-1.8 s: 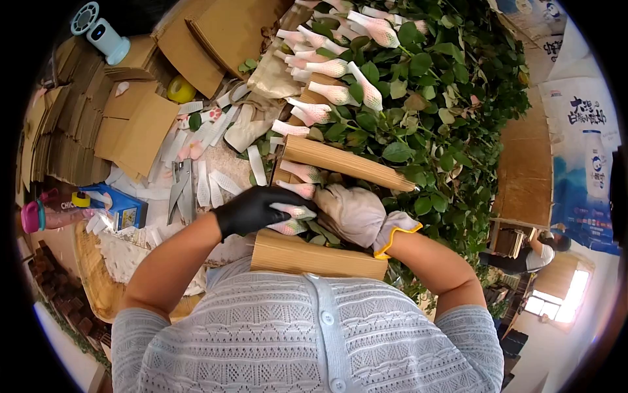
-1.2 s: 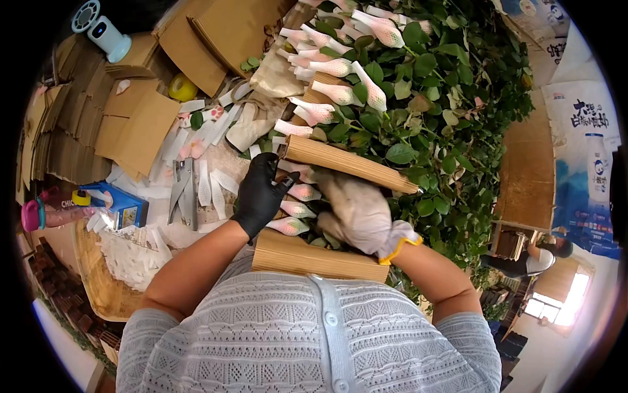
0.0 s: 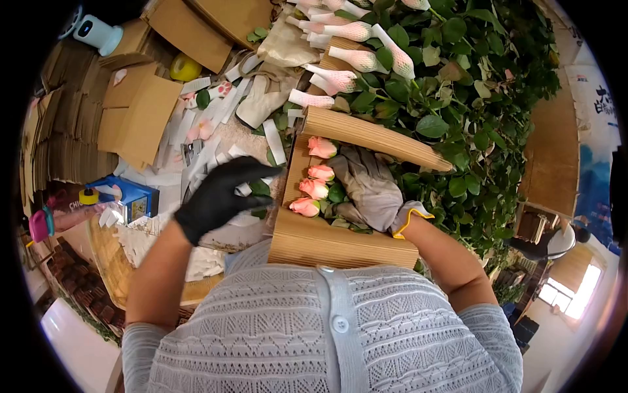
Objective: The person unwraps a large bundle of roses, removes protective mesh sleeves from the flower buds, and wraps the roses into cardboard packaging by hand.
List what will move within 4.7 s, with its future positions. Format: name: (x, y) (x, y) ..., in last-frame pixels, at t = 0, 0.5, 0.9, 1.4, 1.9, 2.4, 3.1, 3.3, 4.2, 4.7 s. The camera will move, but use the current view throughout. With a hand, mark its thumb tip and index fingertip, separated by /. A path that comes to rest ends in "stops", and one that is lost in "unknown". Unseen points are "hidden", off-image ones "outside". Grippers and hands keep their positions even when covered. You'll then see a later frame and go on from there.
pink rose: (402, 64) (402, 64) (402, 64) (402, 64) (402, 64) (402, 65) (341, 181) (355, 204) (321, 163) (321, 163)
white mesh sleeve: (394, 52) (394, 52) (394, 52) (394, 52) (394, 52) (394, 55) (335, 178) (321, 178) (270, 180) hidden
left hand: (266, 209)/(278, 173) (306, 217)/(321, 188) (305, 213)/(320, 188) (303, 207)/(323, 187) (311, 206)/(330, 182) (315, 190)/(331, 179) (322, 181)/(331, 161) (315, 178)/(328, 164) (266, 197)/(282, 164) (304, 200)/(317, 178)
right hand: (341, 208)/(330, 161) (368, 195)/(362, 175) (342, 187)/(344, 182) (340, 188)/(345, 188) (347, 147)/(344, 149) (424, 91)/(423, 85) (364, 196)/(366, 185) (393, 206)/(390, 193) (410, 217)/(403, 182) (465, 153)/(476, 113)

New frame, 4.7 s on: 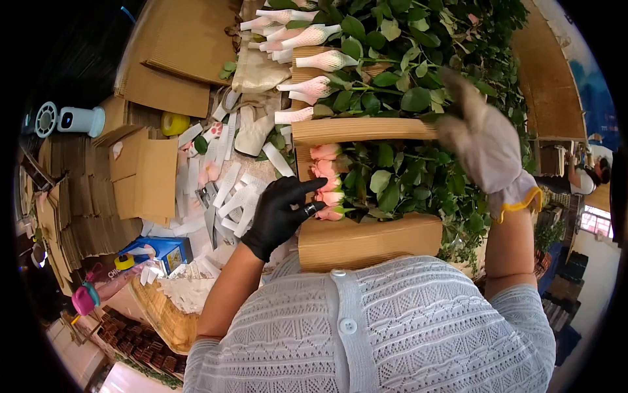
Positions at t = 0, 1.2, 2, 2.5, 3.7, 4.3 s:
large cardboard sheet: hidden hidden hidden hidden (389, 234) (352, 209)
left hand: (319, 208)/(324, 184) (318, 206)/(326, 179) (323, 204)/(326, 179) (324, 206)/(328, 180) (313, 194)/(308, 180) (296, 233)/(304, 217)
right hand: (450, 115)/(448, 71) (339, 211)/(336, 208) (455, 122)/(446, 82) (435, 130)/(421, 119) (342, 221)/(312, 189) (387, 274)/(368, 240)

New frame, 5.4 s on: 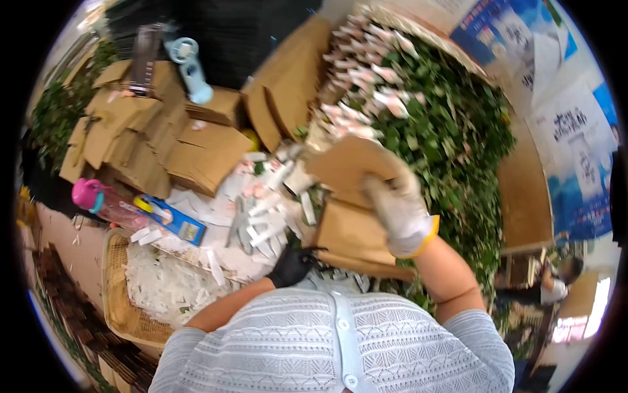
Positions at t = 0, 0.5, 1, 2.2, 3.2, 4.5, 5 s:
small cardboard piece: (348, 165) (356, 226) (352, 224) (358, 219) stops
pink rose: (365, 133) (365, 133) (365, 133) (502, 108) (339, 237) (476, 300) hidden
white mesh sleeve: (359, 131) (359, 131) (359, 131) (484, 95) (315, 214) hidden hidden
left hand: (315, 260)/(322, 251) (309, 264)/(325, 253) (302, 262)/(323, 254) (326, 255)/(353, 230) (320, 232)/(330, 219) (333, 258)/(346, 246) (333, 258)/(346, 247)
right hand: (357, 182)/(342, 162) (355, 235)/(359, 245) (350, 234)/(353, 238) (492, 133)/(486, 125) (364, 255)/(355, 252) (474, 293)/(471, 287) (396, 210)/(392, 205)

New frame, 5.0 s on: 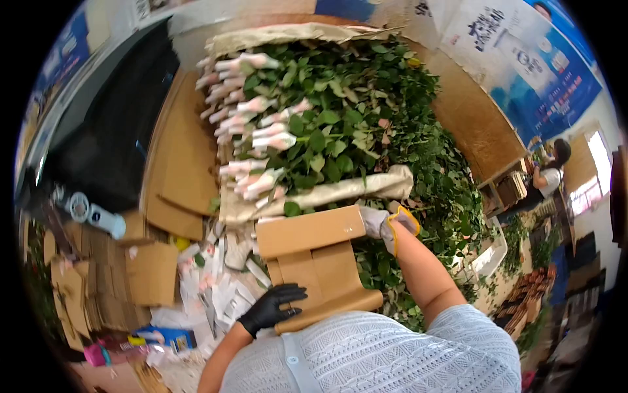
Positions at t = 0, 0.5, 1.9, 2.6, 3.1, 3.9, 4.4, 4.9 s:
pink rose: hidden hidden (437, 250) (386, 262) (361, 245) (294, 302) (288, 304) (294, 305)
white mesh sleeve: hidden hidden (440, 261) (373, 274) (243, 298) hidden hidden hidden
left hand: (299, 313)/(305, 297) (295, 312)/(303, 297) (294, 303)/(303, 295) (328, 319)/(342, 266) (228, 325)/(219, 313) (287, 299)/(297, 283) (295, 311)/(302, 293) (298, 314)/(305, 292)
right hand: (344, 223)/(339, 219) (316, 148)/(313, 128) (401, 246)/(414, 235) (373, 251)/(378, 246) (358, 247)/(360, 236) (335, 297)/(322, 276) (389, 288)/(390, 283) (392, 196)/(388, 191)

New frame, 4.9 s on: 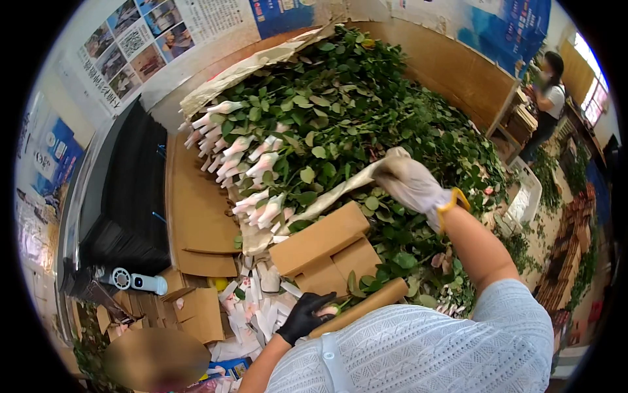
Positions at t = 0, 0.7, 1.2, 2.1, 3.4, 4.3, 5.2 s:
pink rose: (327, 310) (326, 315) (328, 314) hidden (328, 313) (319, 297) (319, 297)
bunch of sleeved pink roses: hidden (486, 131) (461, 124) (226, 295) (309, 148) (398, 13) (314, 174)
left hand: (333, 318)/(334, 296) (332, 315)/(336, 303) (333, 317)/(337, 303) (332, 310)/(335, 298) (329, 315)/(336, 301) (272, 200)/(266, 183) (291, 238)/(295, 220)
right hand: (379, 184)/(375, 180) (464, 113)/(447, 115) (429, 71)/(415, 64) (242, 252)/(248, 240) (329, 121)/(320, 124) (409, 2)/(389, 7) (326, 150)/(325, 153)

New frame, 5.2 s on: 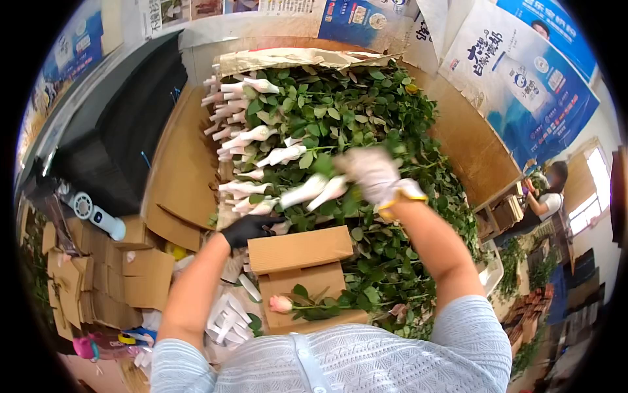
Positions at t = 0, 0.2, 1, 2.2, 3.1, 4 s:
bunch of sleeved pink roses: (324, 188) (489, 93) (324, 147) (394, 52) (584, 254) (519, 260)
left hand: (272, 238)/(280, 222) (272, 179)/(275, 174) (302, 133)/(312, 127) (261, 96)/(268, 77) (49, 259)/(43, 274) (55, 236)/(50, 208)
right hand: (345, 171)/(341, 173) (497, 95)/(478, 79) (332, 126)/(323, 129) (405, 61)/(396, 48) (557, 197)/(562, 177) (508, 230)/(528, 211)

